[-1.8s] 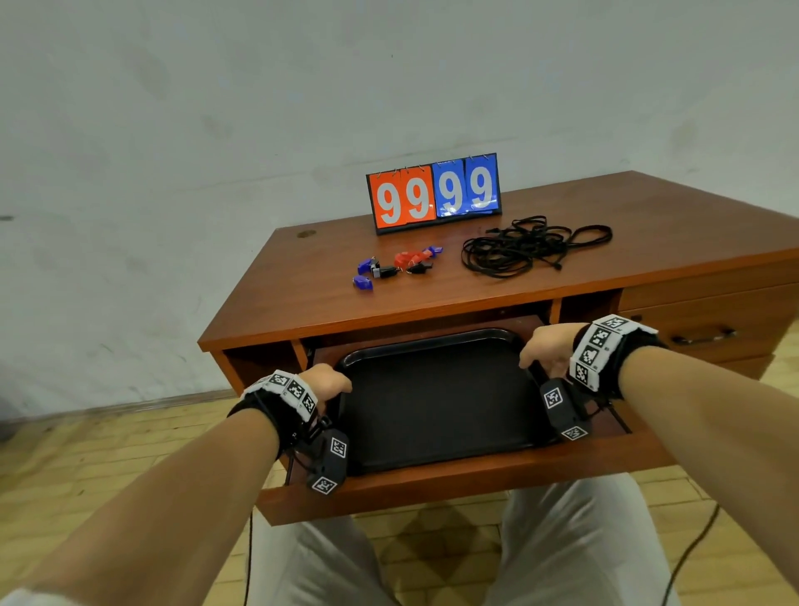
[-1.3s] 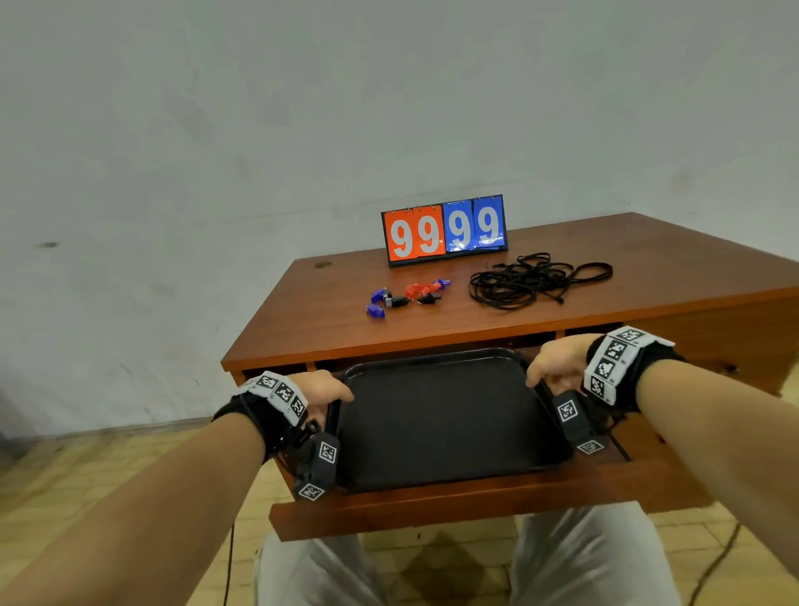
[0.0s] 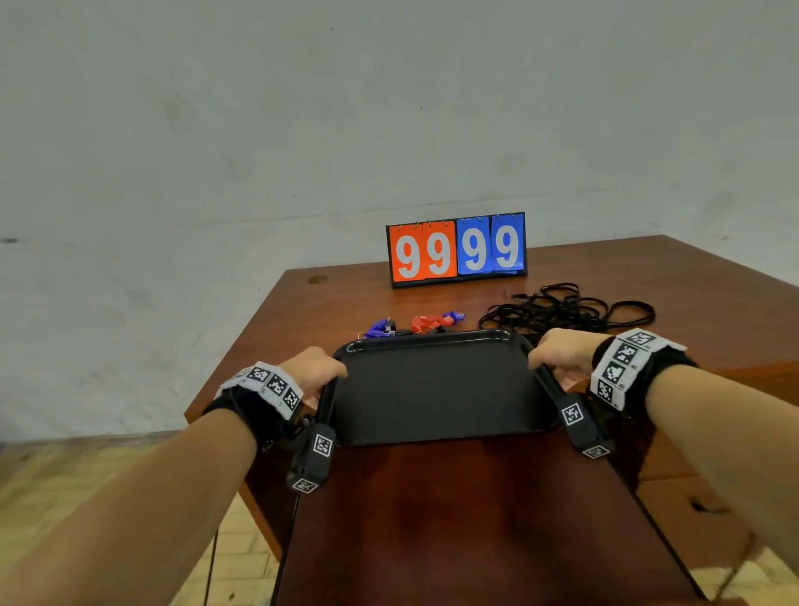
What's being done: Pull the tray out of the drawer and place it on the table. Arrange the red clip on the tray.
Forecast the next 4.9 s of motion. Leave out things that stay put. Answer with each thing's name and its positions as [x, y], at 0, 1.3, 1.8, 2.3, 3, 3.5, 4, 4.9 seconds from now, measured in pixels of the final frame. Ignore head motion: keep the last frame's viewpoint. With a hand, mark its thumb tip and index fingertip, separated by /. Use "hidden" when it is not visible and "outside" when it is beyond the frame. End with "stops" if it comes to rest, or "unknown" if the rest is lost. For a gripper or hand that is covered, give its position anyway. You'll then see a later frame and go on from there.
black tray: [437, 386] [432, 350] stops
red whistle-shaped clip: [421, 324] [421, 324] [421, 324] [421, 324] [421, 324] [417, 312] [417, 314] [416, 294]
red whistle-shaped clip: [432, 325] [432, 325] [432, 325] [432, 325] [432, 325] [425, 314] [425, 315] [438, 295]
left hand: [344, 379]/[342, 386] [360, 344]/[356, 348] [360, 352]/[350, 353] [383, 320]/[383, 317] [405, 293]/[409, 290] [410, 298]/[413, 297] [406, 299]/[414, 298] [410, 280]/[410, 278]
right hand: [532, 376]/[537, 375] [502, 337]/[516, 337] [501, 340]/[510, 330] [481, 318]/[484, 295] [446, 297]/[438, 293] [435, 299]/[430, 297] [431, 294]/[426, 297] [445, 281]/[435, 274]

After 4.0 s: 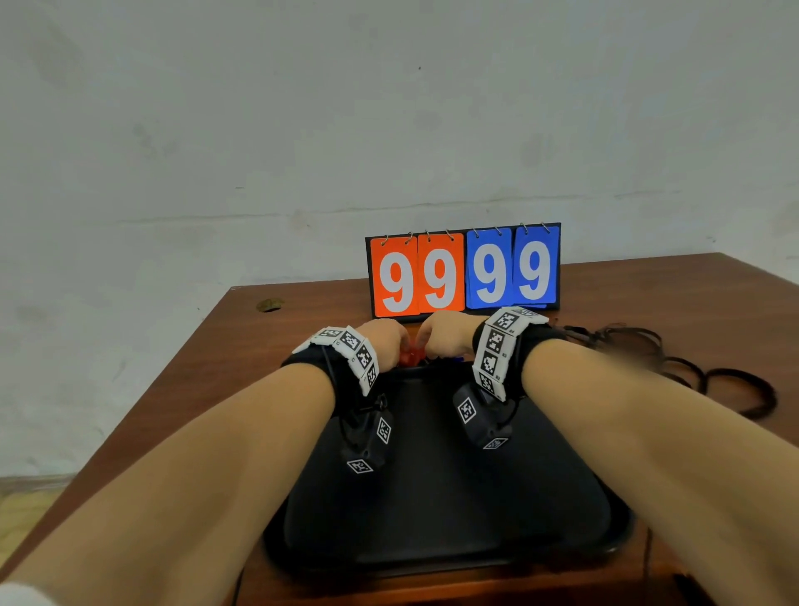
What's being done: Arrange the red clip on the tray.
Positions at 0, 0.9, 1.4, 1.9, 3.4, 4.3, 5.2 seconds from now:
red whistle-shaped clip: [407, 355] [403, 339] [342, 387] [273, 425] [328, 397] [327, 404] [328, 409]
red whistle-shaped clip: [417, 354] [434, 340] [395, 377] [359, 415] [351, 394] [347, 401] [345, 405]
left hand: [393, 354]/[405, 349] [399, 335]/[400, 328] [353, 385]/[360, 337] [279, 425]/[279, 389] [322, 397]/[339, 390] [328, 407]/[333, 392] [332, 392]/[336, 378]
right hand: [432, 351]/[422, 351] [456, 341]/[441, 328] [409, 366]/[403, 346] [358, 396]/[356, 391] [354, 400]/[345, 387] [351, 404]/[348, 386] [365, 391]/[354, 373]

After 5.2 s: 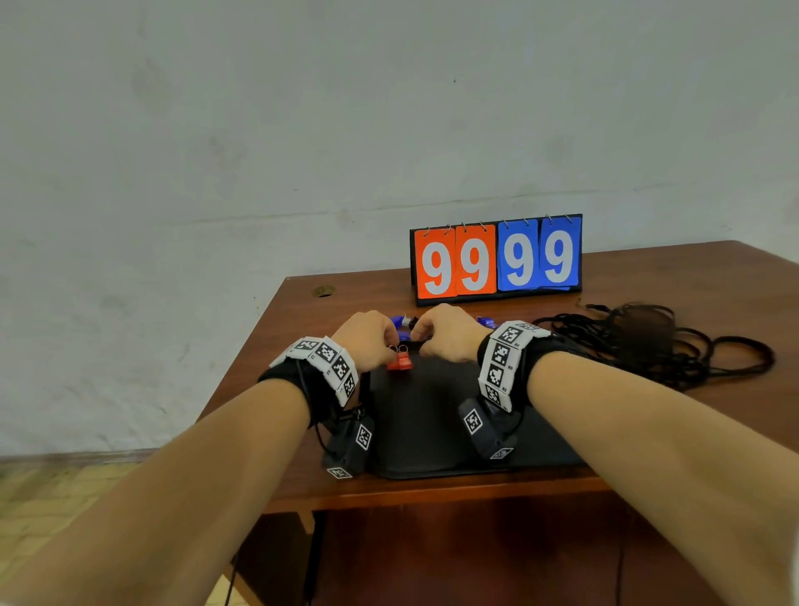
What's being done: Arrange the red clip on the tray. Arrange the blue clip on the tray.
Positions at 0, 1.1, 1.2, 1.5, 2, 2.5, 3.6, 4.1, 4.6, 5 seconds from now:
red whistle-shaped clip: [464, 320] [464, 320] [468, 319] [470, 320] [462, 310] [450, 297] [425, 327] [407, 330] [415, 325] [420, 338]
blue whistle-shaped clip: [487, 322] [487, 322] [487, 324] [490, 316] [495, 302] [493, 299] [463, 325] [446, 327] [440, 326] [438, 336]
left hand: [395, 352]/[396, 342] [456, 322]/[460, 313] [464, 320]/[466, 315] [465, 322]/[466, 331] [458, 303]/[463, 305] [452, 321]/[456, 283] [424, 325]/[425, 317] [411, 304]/[414, 308] [410, 324]/[421, 318] [415, 338]/[425, 333]
right hand: [422, 350]/[411, 338] [505, 319]/[489, 308] [500, 324]/[488, 314] [488, 322]/[477, 323] [503, 306]/[494, 301] [511, 303]/[501, 285] [479, 324]/[468, 310] [460, 322]/[453, 309] [445, 323]/[439, 315] [444, 342]/[432, 322]

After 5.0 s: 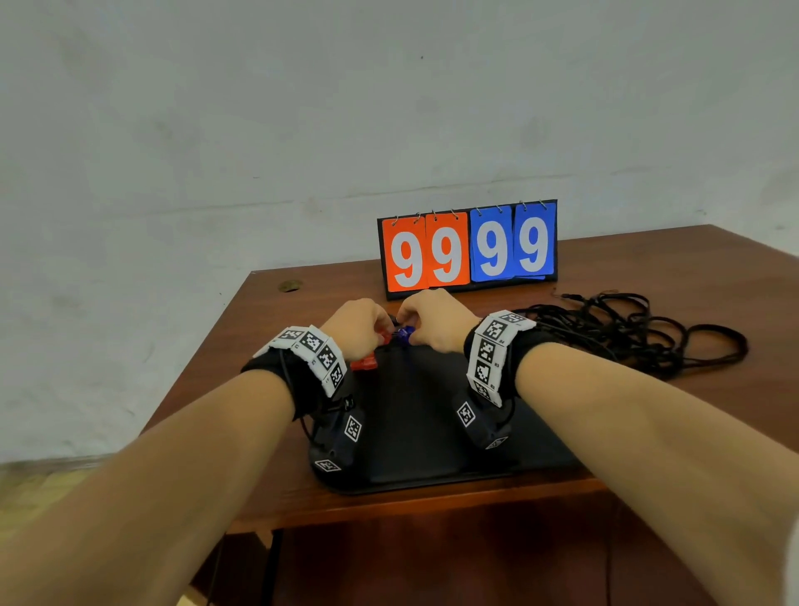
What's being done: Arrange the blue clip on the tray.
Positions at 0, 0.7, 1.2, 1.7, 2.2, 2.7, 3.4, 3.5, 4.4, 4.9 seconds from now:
red whistle-shaped clip: [386, 336] [389, 350] [385, 357] stops
blue whistle-shaped clip: [406, 332] [404, 351] [400, 354] [392, 353] [390, 351] [389, 351] [393, 357] stops
blue whistle-shaped clip: hidden hidden [360, 319] [360, 319] [360, 319] [360, 319] [360, 319] [355, 319] [341, 309] [350, 303]
blue whistle-shaped clip: hidden hidden [371, 335] [371, 335] [371, 335] [371, 335] [371, 335] [363, 332] [377, 315] [399, 297]
left hand: [380, 336]/[392, 329] [388, 356]/[395, 345] [360, 349]/[366, 344] [364, 369]/[367, 349] [362, 368]/[366, 349] [362, 368]/[365, 349] [342, 323]/[348, 319] [349, 329]/[352, 323] [325, 310]/[332, 315] [336, 309]/[341, 298]
right hand: [410, 339]/[399, 318] [406, 362]/[391, 329] [400, 367]/[391, 343] [384, 364]/[379, 349] [383, 364]/[378, 349] [383, 364]/[378, 350] [366, 324]/[361, 329] [365, 326]/[359, 332] [374, 311]/[360, 310] [416, 304]/[401, 291]

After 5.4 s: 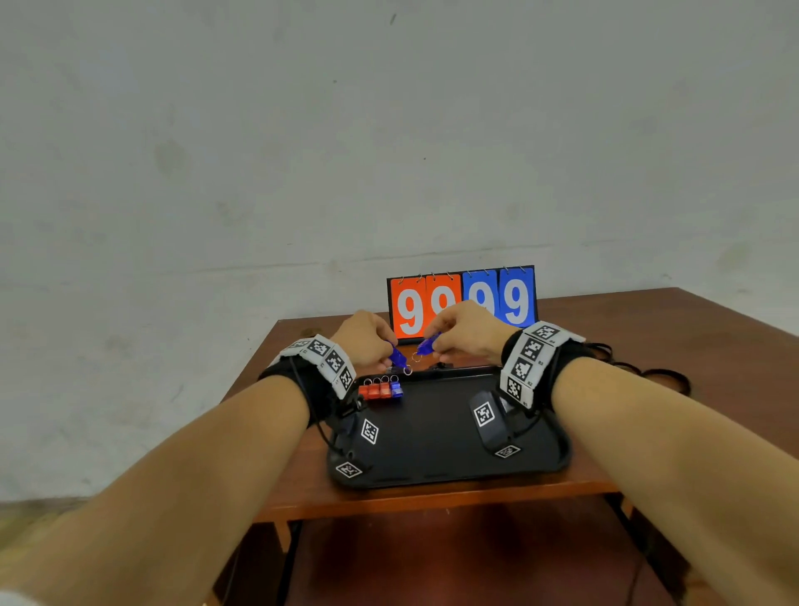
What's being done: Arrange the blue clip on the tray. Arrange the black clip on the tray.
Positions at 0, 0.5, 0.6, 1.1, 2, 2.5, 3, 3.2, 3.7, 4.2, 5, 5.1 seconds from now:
blue whistle-shaped clip: [398, 359] [404, 358] [405, 360] [408, 360] [413, 375] [415, 384] [406, 388] stops
blue whistle-shaped clip: [427, 345] [433, 356] [435, 357] [426, 359] [421, 375] [422, 384] stops
left hand: [388, 349]/[395, 347] [397, 352]/[407, 350] [399, 356]/[408, 352] [406, 361]/[410, 350] [409, 378]/[410, 371] [411, 392]/[412, 379] [384, 372]/[393, 369] [388, 385]/[388, 371] [384, 393]/[388, 380] [387, 391]/[390, 380] [387, 366]/[391, 364] [390, 364]/[393, 360]
right hand: [434, 347]/[427, 338] [439, 352]/[430, 344] [440, 354]/[431, 347] [430, 357]/[423, 345] [425, 378]/[418, 363] [424, 388]/[416, 366] [418, 391]/[415, 370] [412, 394]/[410, 377] [408, 394]/[403, 377] [409, 396]/[404, 379] [435, 356]/[432, 346] [439, 356]/[435, 347]

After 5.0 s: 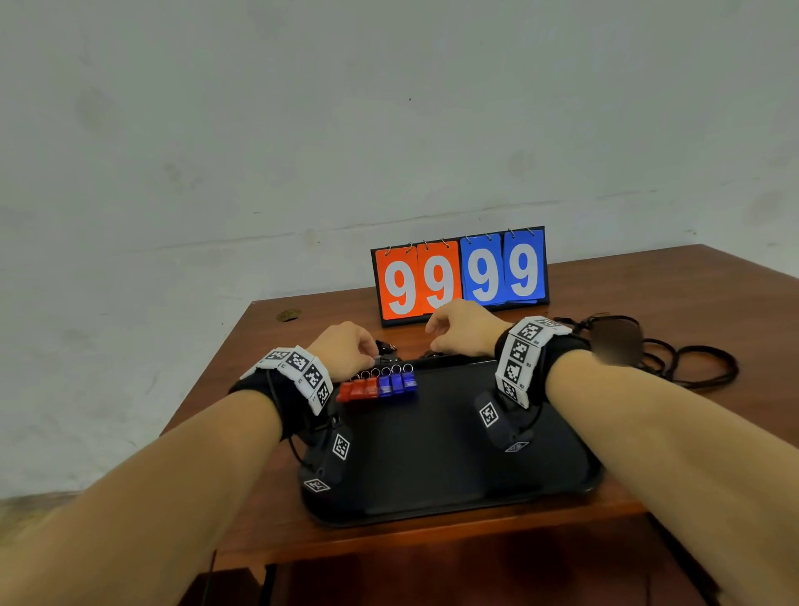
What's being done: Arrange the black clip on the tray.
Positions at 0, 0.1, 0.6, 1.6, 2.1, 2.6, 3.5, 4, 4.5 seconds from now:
black whistle-shaped clip: [385, 347] [385, 347] [377, 347] [353, 339] [376, 333] [416, 344] [415, 349] [423, 356] [428, 364]
black whistle-shaped clip: [390, 360] [390, 360] [387, 353] [391, 340] [421, 324] [464, 331] [439, 347] [436, 356] [440, 363]
left hand: [373, 359]/[378, 355] [377, 357]/[380, 351] [366, 339]/[380, 337] [343, 338]/[349, 336] [365, 328]/[371, 322] [410, 338]/[424, 340] [415, 346]/[417, 335] [419, 353]/[424, 346] [426, 364]/[428, 352]
right hand: [430, 345]/[427, 332] [435, 345]/[430, 333] [396, 348]/[382, 344] [391, 345]/[380, 341] [426, 333]/[415, 309] [460, 342]/[454, 316] [448, 341]/[438, 332] [445, 350]/[430, 348] [444, 375]/[432, 351]

